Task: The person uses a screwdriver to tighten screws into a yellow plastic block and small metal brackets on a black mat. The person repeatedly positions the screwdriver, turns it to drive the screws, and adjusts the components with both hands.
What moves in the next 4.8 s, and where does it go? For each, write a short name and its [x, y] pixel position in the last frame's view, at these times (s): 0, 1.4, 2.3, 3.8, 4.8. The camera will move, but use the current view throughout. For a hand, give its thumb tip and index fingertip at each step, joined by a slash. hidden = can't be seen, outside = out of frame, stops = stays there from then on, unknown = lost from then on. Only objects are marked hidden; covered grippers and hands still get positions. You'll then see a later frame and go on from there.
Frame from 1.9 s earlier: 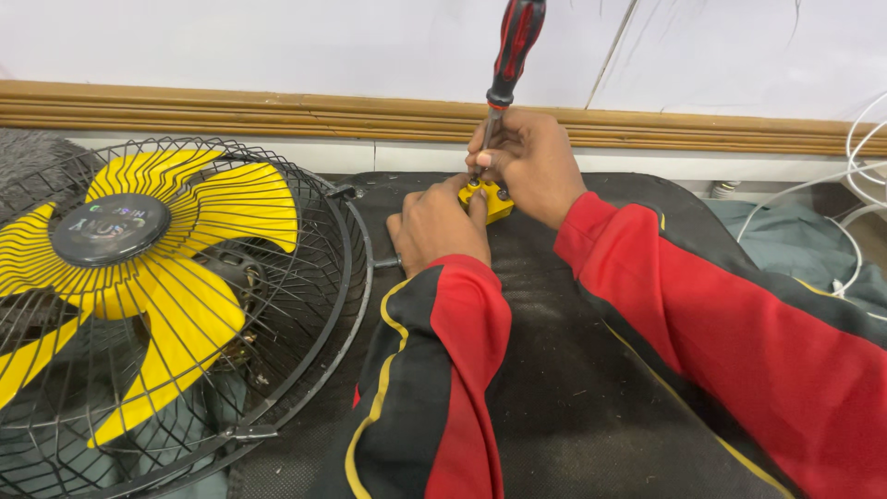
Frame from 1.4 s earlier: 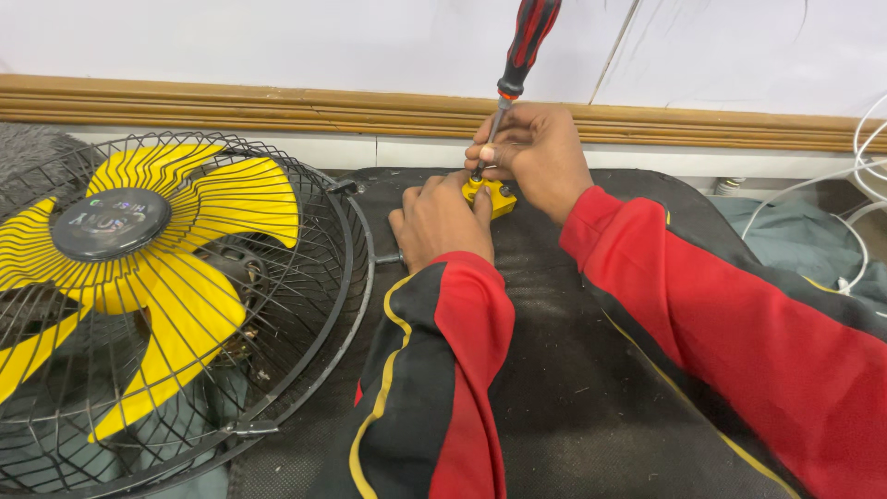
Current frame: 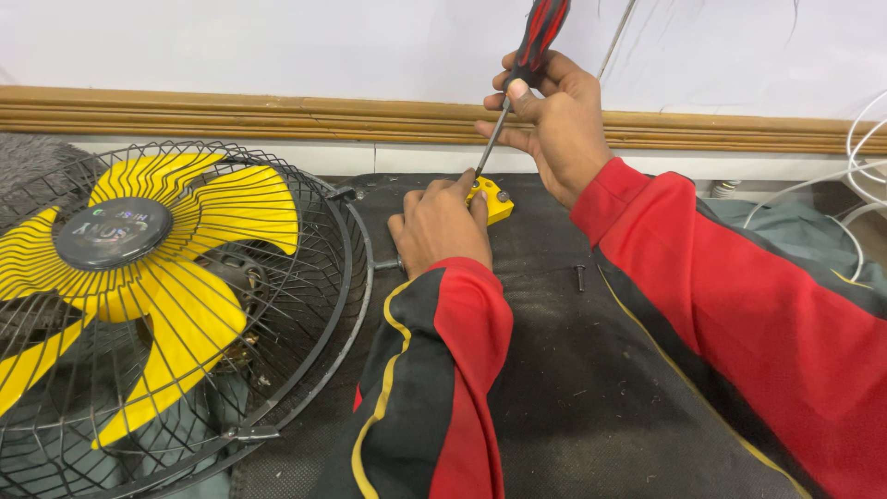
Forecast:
left hand: [480, 196]/[469, 174] [475, 191]/[469, 175] [472, 190]/[470, 177] [502, 216]/[470, 177] [499, 212]/[468, 177]
right hand: [512, 85]/[505, 64] [516, 84]/[509, 58] [489, 96]/[519, 77] outside/[529, 16] [527, 15]/[523, 20]

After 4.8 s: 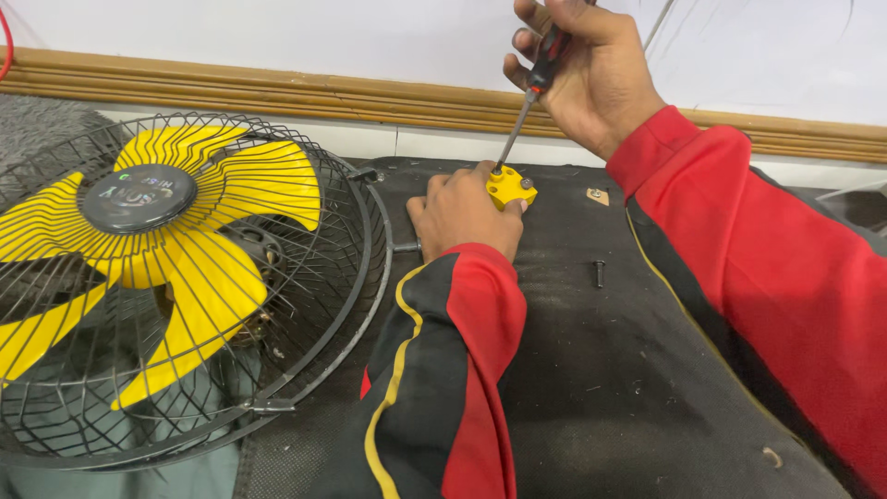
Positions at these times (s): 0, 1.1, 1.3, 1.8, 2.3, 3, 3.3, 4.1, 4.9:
red and black screwdriver: [539, 80] [525, 68] [522, 68] [518, 62] [526, 63] [506, 65] [506, 63] [545, 72] [534, 62]
right hand: [558, 3]/[553, 9] [512, 109]/[506, 88] [494, 118]/[502, 93] [493, 120]/[502, 102] [499, 126]/[496, 113] [488, 125]/[495, 110] [501, 119]/[491, 108] [502, 132]/[505, 112] [510, 115]/[506, 107]

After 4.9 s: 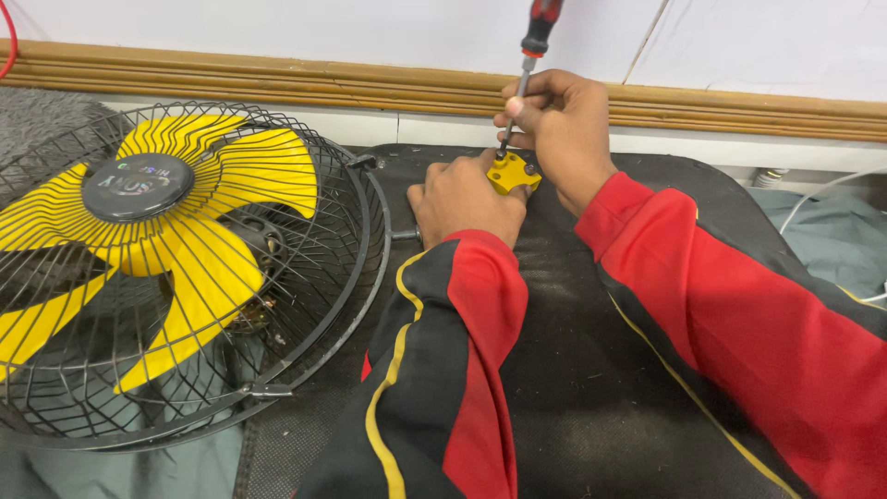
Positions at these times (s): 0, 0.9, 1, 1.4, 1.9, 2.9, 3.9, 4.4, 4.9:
red and black screwdriver: [534, 47] [531, 42] [538, 45] [550, 55] [511, 44] [516, 43] [507, 39] [496, 50] [549, 40]
right hand: [510, 102]/[505, 94] [494, 113]/[500, 98] [497, 116]/[504, 93] [502, 118]/[504, 103] [499, 113]/[491, 91] [506, 104]/[493, 95] [504, 104]/[496, 86] [492, 109]/[486, 96] [505, 111]/[510, 90]

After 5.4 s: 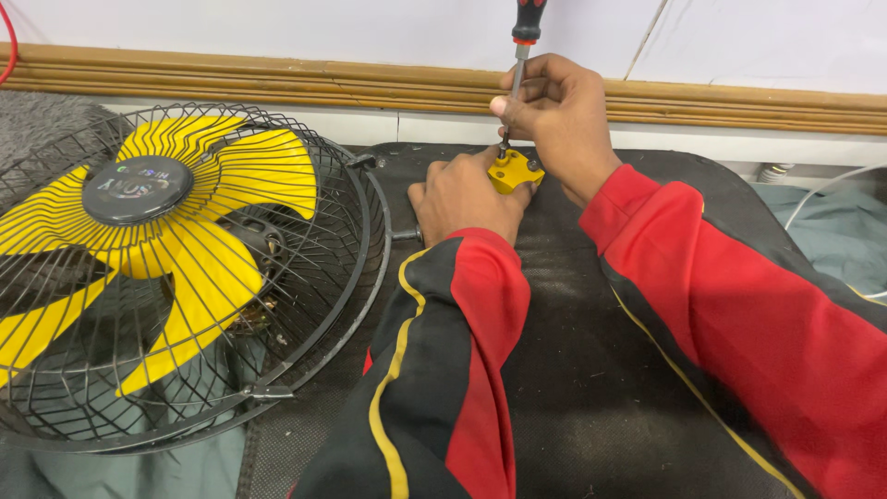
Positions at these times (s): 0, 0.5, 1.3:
red and black screwdriver: [525, 33] [546, 34] [527, 32]
right hand: [496, 104]/[506, 83] [510, 101]/[515, 84] [515, 98]/[503, 81]

